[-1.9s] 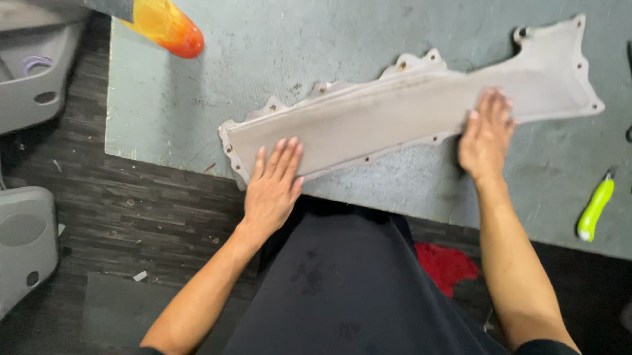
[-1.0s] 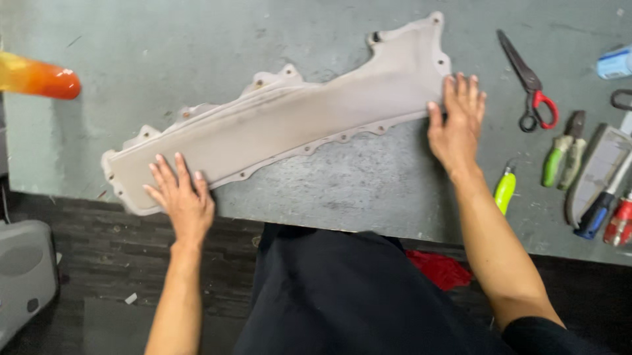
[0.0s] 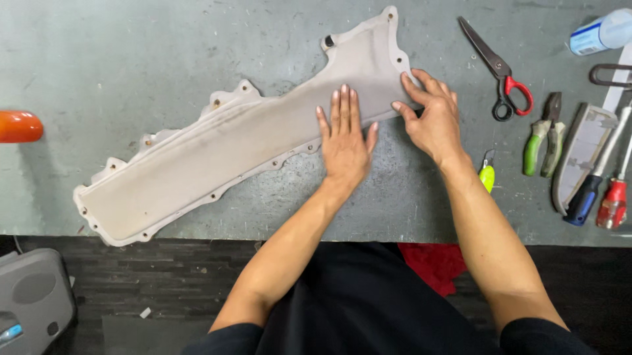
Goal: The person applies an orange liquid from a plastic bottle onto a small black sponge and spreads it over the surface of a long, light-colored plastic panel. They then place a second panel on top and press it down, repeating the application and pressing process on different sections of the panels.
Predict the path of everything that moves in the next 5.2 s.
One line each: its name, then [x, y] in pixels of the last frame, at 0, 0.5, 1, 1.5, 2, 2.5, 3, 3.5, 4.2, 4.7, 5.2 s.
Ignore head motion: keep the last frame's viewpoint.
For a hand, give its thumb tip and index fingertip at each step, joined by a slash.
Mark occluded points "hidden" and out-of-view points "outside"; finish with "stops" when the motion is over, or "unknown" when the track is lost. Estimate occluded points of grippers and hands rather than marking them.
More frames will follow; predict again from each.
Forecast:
long light-gray panel: [247, 141] [247, 141] [247, 141] [247, 141] [247, 141] [247, 141] [247, 141] [262, 128] [261, 126] stops
left hand: [380, 124]/[356, 91] [394, 129]/[376, 89] [393, 126]/[374, 83] [392, 124]/[374, 82] [424, 93]/[427, 70] [433, 92]/[437, 66] [406, 91]/[443, 68] [429, 87]/[447, 58] [434, 89]/[445, 55] [430, 86]/[442, 55] [414, 61]/[424, 27]
right hand: [397, 108]/[404, 77] [382, 78]/[376, 58] [444, 105]/[432, 80] [450, 49]/[447, 43] [443, 87]/[448, 84] [455, 79]/[457, 79] [451, 73]/[459, 72] [449, 65]/[451, 69] [446, 62]/[454, 72] [458, 52]/[453, 71] [445, 66]/[448, 70]

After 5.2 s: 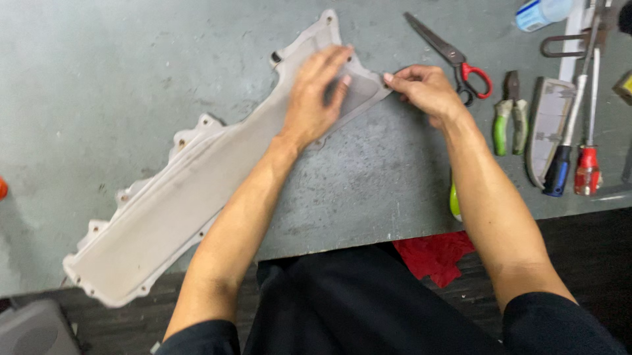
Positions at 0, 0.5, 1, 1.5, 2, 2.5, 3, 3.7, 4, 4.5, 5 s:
long light-gray panel: [217, 170] [217, 170] [217, 170] [219, 160] [203, 92] [199, 104] [286, 173] [273, 203] [285, 190] [285, 190] [290, 183]
lime-green utility knife: [454, 199] [454, 199] [454, 199] [454, 199] [454, 199] [454, 199] [454, 199] [532, 203] [540, 172] stops
left hand: [350, 83]/[351, 50] [309, 152]/[291, 116] [203, 181]/[178, 158] [131, 240]/[100, 231] [219, 223]/[212, 205] [141, 135]/[145, 105] [245, 232]/[233, 204] [226, 251]/[196, 237] [238, 244]/[210, 230] [353, 212]/[350, 198] [344, 202]/[345, 197]
right hand: [387, 79]/[392, 82] [334, 145]/[335, 112] [306, 171]/[299, 150] [283, 148]/[265, 125] [229, 116]/[214, 83] [259, 206]/[267, 167] [374, 214]/[394, 174] [501, 132]/[561, 114] [449, 157]/[445, 152] [374, 194]/[375, 185] [374, 178]/[375, 172]

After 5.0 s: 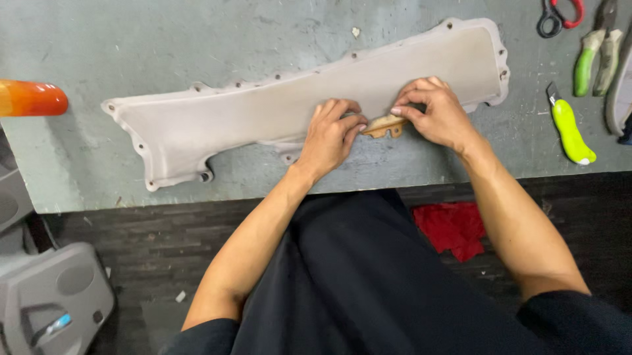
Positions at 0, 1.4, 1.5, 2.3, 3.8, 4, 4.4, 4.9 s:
long light-gray panel: [311, 106] [326, 103] [333, 96] stops
small black sponge: outside outside outside outside [503, 94] [502, 95] [501, 97] [506, 101]
left hand: [362, 130]/[365, 124] [307, 147]/[301, 135] [311, 148]/[306, 133] [50, 75]/[17, 63] [425, 130]/[413, 97] [387, 125]/[379, 92] [428, 110]/[421, 74] [460, 102]/[475, 67]
right hand: [396, 115]/[398, 111] [255, 60]/[256, 54] [143, 69]/[135, 51] outside [526, 92]/[507, 81] [525, 93]/[505, 83] [527, 95]/[508, 84] [534, 99]/[515, 87]

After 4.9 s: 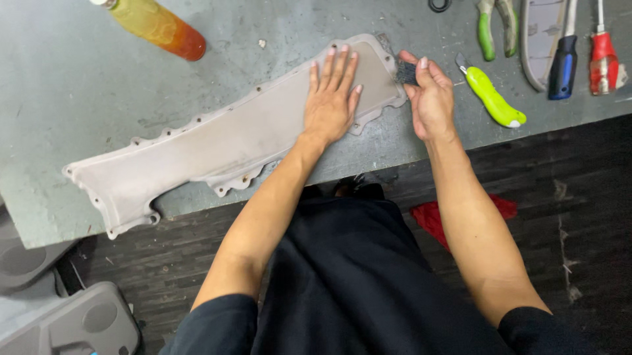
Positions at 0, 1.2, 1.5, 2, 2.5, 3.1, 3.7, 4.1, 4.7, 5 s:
plastic bottle of orange liquid: [153, 25] [153, 25] [153, 25] [153, 25] outside outside outside outside outside outside
small black sponge: [407, 73] [427, 95] [419, 100] [430, 102] [435, 96] [407, 60] [412, 35] stops
left hand: [360, 90]/[357, 54] [354, 104]/[349, 98] [357, 87]/[350, 85] [268, 60]/[239, 48] [248, 2]/outside outside outside outside outside outside
right hand: [424, 61]/[406, 57] [447, 87]/[427, 87] [441, 91]/[423, 89] [445, 101]/[439, 95] [447, 100]/[445, 87] [413, 67]/[411, 49] [421, 42]/[413, 25] [423, 37]/[412, 20] stops

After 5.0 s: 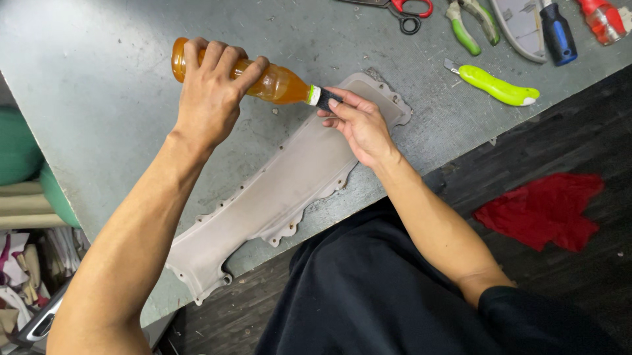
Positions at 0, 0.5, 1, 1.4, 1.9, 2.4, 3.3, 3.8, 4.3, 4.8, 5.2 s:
plastic bottle of orange liquid: [245, 76] [241, 78] [216, 80] [190, 103] [184, 98] stops
small black sponge: [329, 101] [325, 102] [323, 105] [413, 124] [391, 137] [380, 125] [351, 145] [381, 124] [365, 126] [371, 137] [398, 124]
left hand: [233, 81]/[259, 62] [237, 82]/[257, 62] [235, 96]/[206, 73] [219, 106]/[176, 104] [352, 140]/[349, 133] [348, 123]/[351, 125] [351, 122]/[355, 124] [350, 125]/[355, 126] [355, 116]/[358, 117] [389, 120]/[381, 99] [382, 103]/[381, 100]
right hand: [332, 103]/[322, 91] [328, 104]/[320, 91] [331, 111]/[325, 94] [415, 130]/[421, 117] [393, 140]/[398, 132] [373, 131]/[379, 123] [351, 146]/[351, 140] [378, 125]/[379, 121] [365, 127]/[363, 123] [369, 138]/[372, 137] [400, 127]/[403, 120]

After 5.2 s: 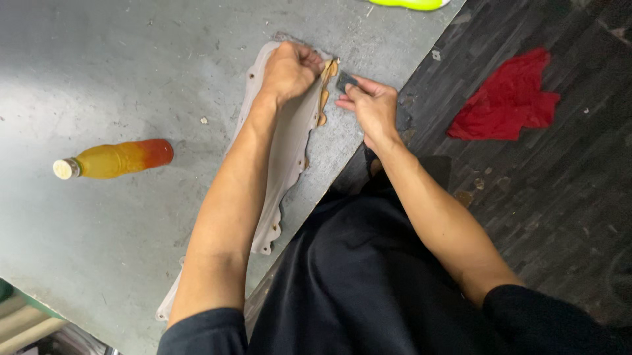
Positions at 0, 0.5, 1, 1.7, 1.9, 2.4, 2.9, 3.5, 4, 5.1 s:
small black sponge: [346, 83] [341, 71] [324, 55] [319, 58] [315, 68] [307, 54] [313, 57] [324, 46] [324, 87] [396, 75]
left hand: [319, 67]/[317, 64] [311, 64]/[315, 62] [301, 68]/[305, 67] [293, 66]/[299, 66] [295, 65]/[299, 65] [295, 66]/[302, 66] [293, 69]/[299, 66] [293, 68]/[298, 69] [294, 68]/[299, 68] [337, 74]/[335, 61]
right hand: [349, 85]/[348, 76] [343, 77]/[338, 65] [334, 70]/[327, 52] [337, 72]/[314, 63] [333, 78]/[309, 70] [338, 64]/[307, 56] [336, 66]/[311, 61] [347, 60]/[321, 52] [339, 88]/[318, 84] [403, 86]/[397, 68]

